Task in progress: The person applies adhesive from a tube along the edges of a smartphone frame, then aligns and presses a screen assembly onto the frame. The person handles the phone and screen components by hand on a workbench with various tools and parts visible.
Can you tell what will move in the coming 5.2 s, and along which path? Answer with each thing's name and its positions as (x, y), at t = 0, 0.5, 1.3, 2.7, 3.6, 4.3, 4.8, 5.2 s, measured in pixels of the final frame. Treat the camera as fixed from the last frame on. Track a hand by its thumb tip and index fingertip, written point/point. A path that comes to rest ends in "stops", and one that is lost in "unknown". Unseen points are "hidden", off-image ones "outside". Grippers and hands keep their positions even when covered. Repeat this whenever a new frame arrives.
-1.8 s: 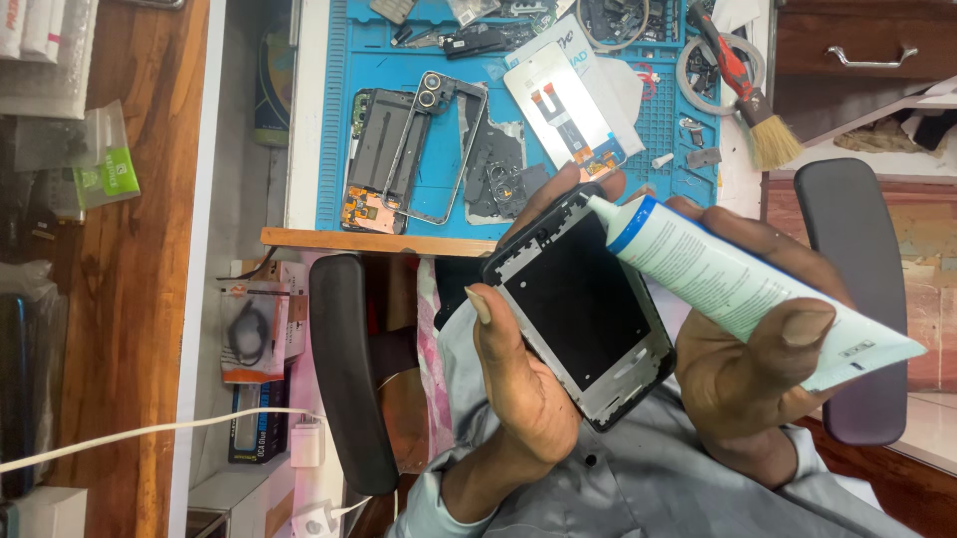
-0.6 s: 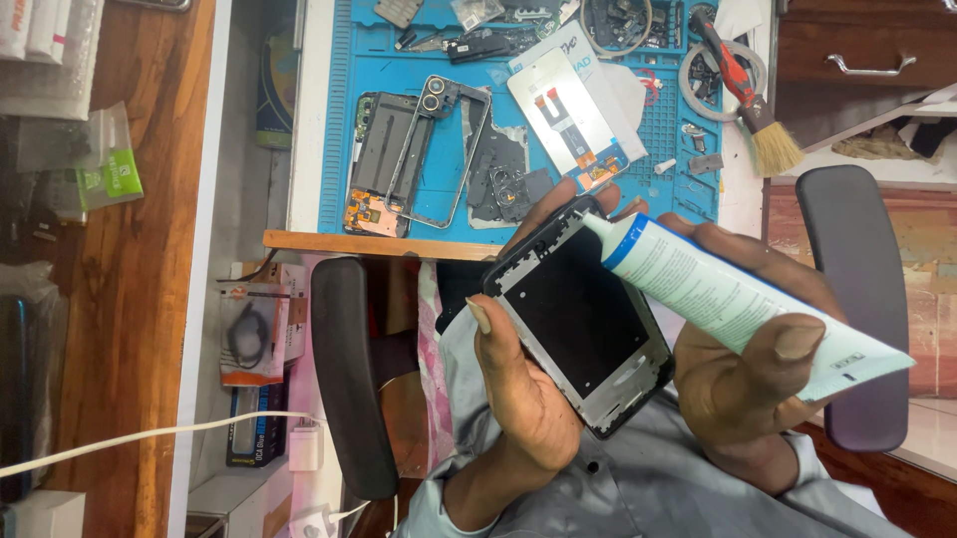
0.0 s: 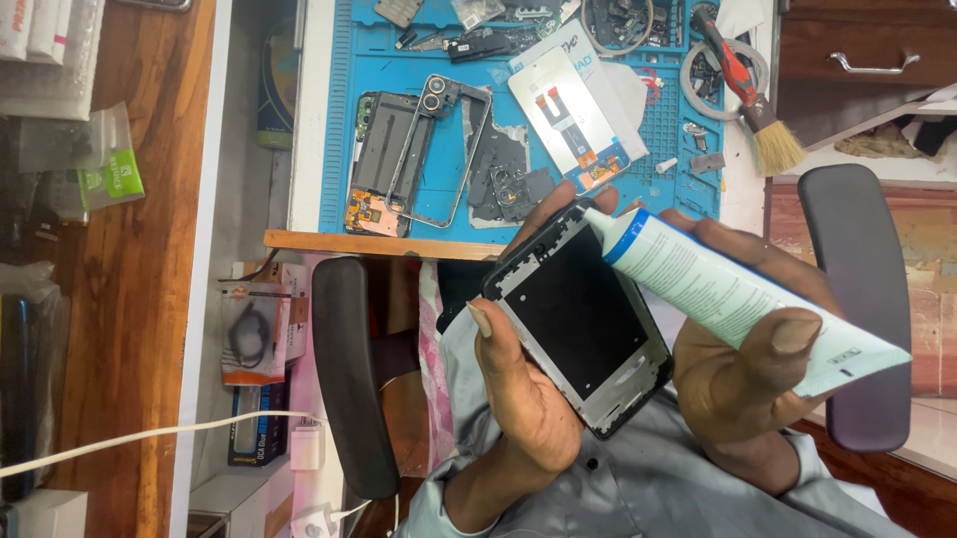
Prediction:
black smartphone frame: (579, 317) (568, 324) (579, 349) stops
white adhesive tube with blue band: (740, 303) (726, 305) (723, 305) (702, 335) (702, 335) (702, 335) (705, 335) (710, 333)
left hand: (467, 297)/(563, 194) (457, 309)/(546, 204) (468, 309)/(558, 229) (468, 314)/(558, 229) stops
right hand: (807, 329)/(722, 249) (788, 336)/(704, 257) (782, 324)/(704, 267) (747, 356)/(680, 289) (749, 360)/(683, 291) (751, 363)/(686, 291) (753, 361)/(692, 291) (756, 360)/(696, 289)

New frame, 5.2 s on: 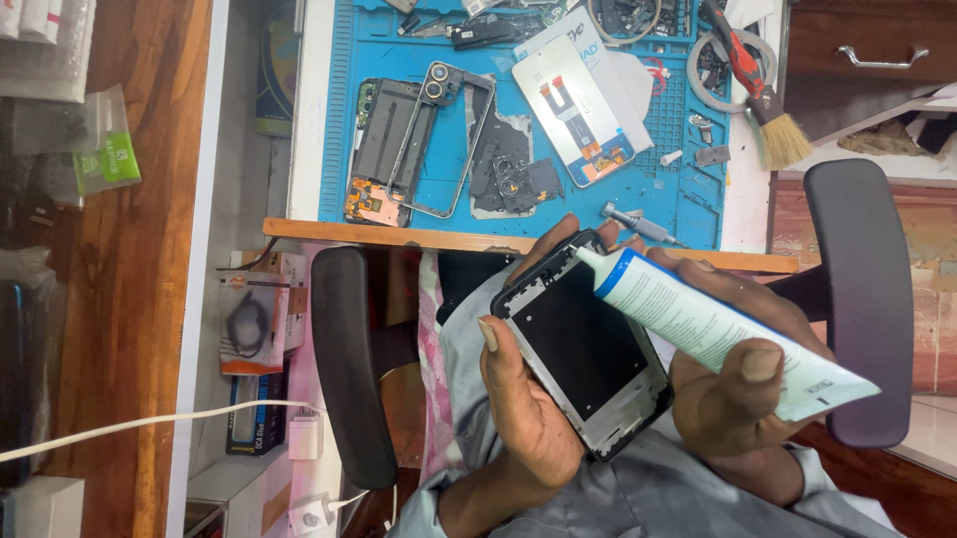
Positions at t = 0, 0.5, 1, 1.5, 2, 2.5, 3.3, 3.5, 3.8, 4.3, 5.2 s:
black smartphone frame: (582, 345) (581, 345) (582, 345) (581, 343) (581, 342) (576, 300) (640, 235) (624, 222) (621, 207) (628, 210) (631, 217)
white adhesive tube with blue band: (721, 333) (730, 328) (733, 330) (725, 332) (722, 340) (766, 309) (789, 144) (863, 194) (689, 304) (657, 297) (655, 296)
left hand: (476, 312)/(563, 228) (475, 310)/(563, 230) (474, 308)/(564, 227) (475, 307)/(561, 224) (475, 303)/(563, 220) (461, 279)/(532, 170) (541, 160)/(672, 151) (543, 173)/(646, 140) (546, 163)/(633, 140) (550, 169)/(643, 145) (556, 177)/(637, 152)
right hand: (769, 361)/(706, 287) (780, 356)/(720, 281) (780, 358)/(724, 281) (767, 354)/(723, 280) (757, 357)/(724, 291) (844, 330)/(763, 259) (888, 159)/(784, 113) (921, 217)/(863, 137) (732, 321)/(686, 250) (684, 298)/(643, 237) (676, 297)/(642, 242)

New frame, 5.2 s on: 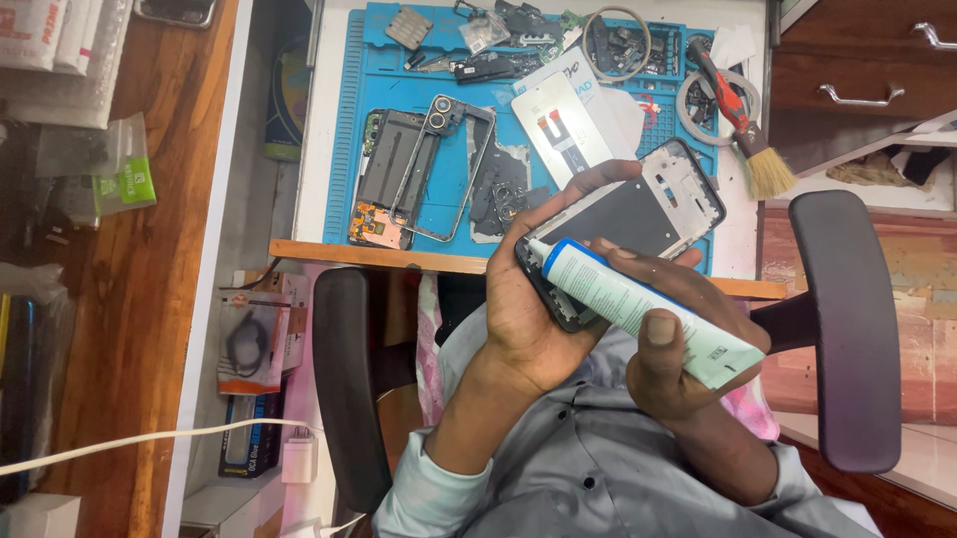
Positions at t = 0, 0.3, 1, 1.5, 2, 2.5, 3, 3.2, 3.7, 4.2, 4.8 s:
white adhesive tube with blue band: (643, 308) (640, 308) (648, 307) (657, 302) (651, 306) (664, 300) (658, 301) (656, 302) (663, 299) stops
right hand: (661, 309)/(631, 258) (661, 307)/(630, 257) (671, 307)/(638, 252) (679, 303)/(644, 254) (674, 309)/(642, 254) (685, 303)/(648, 257) (681, 302)/(647, 255) (681, 300)/(647, 250) (686, 302)/(654, 251) stops

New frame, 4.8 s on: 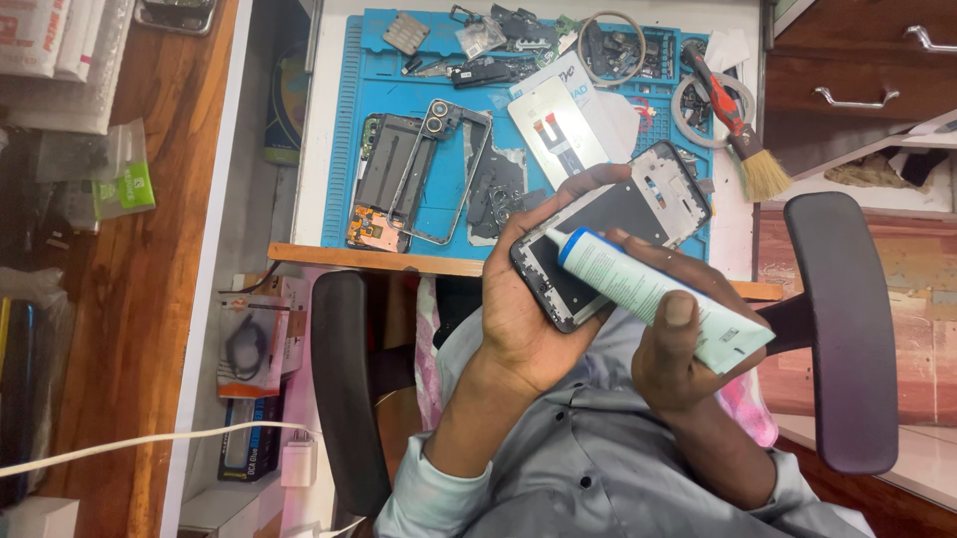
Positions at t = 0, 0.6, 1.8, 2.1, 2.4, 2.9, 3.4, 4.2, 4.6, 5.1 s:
white adhesive tube with blue band: (658, 294) (668, 288) (672, 288) (671, 287) (668, 290) (671, 293) (672, 294) (676, 295) (674, 295) (682, 289)
right hand: (682, 293)/(645, 252) (695, 290)/(662, 245) (697, 287)/(666, 244) (694, 289)/(660, 243) (694, 290)/(658, 244) (699, 295)/(664, 246) (697, 292)/(662, 245) (702, 293)/(664, 253) (702, 296)/(665, 254) (710, 293)/(674, 250)

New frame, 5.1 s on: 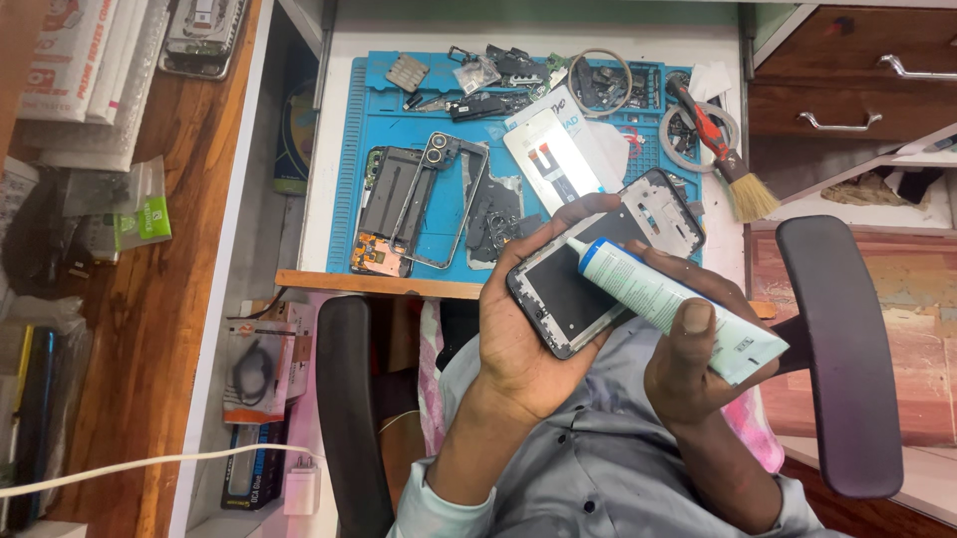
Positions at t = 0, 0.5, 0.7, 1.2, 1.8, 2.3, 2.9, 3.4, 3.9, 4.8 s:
white adhesive tube with blue band: (673, 305) (670, 308) (675, 307) (677, 302) (671, 307) (679, 302) (684, 299) (680, 303) (689, 296) (694, 293)
left hand: (539, 228)/(605, 199) (537, 222)/(608, 192) (542, 223)/(608, 195) (537, 228)/(605, 200) (532, 222)/(605, 194) (533, 226)/(603, 197) (536, 227)/(605, 198) (539, 224)/(615, 192) (532, 227)/(611, 176) (529, 229)/(609, 176)
right hand: (698, 308)/(664, 268) (698, 308)/(664, 273) (701, 308)/(669, 270) (700, 303)/(669, 264) (698, 306)/(665, 267) (704, 305)/(674, 269) (707, 303)/(678, 265) (706, 304)/(678, 263) (713, 298)/(687, 260) (718, 296)/(694, 258)

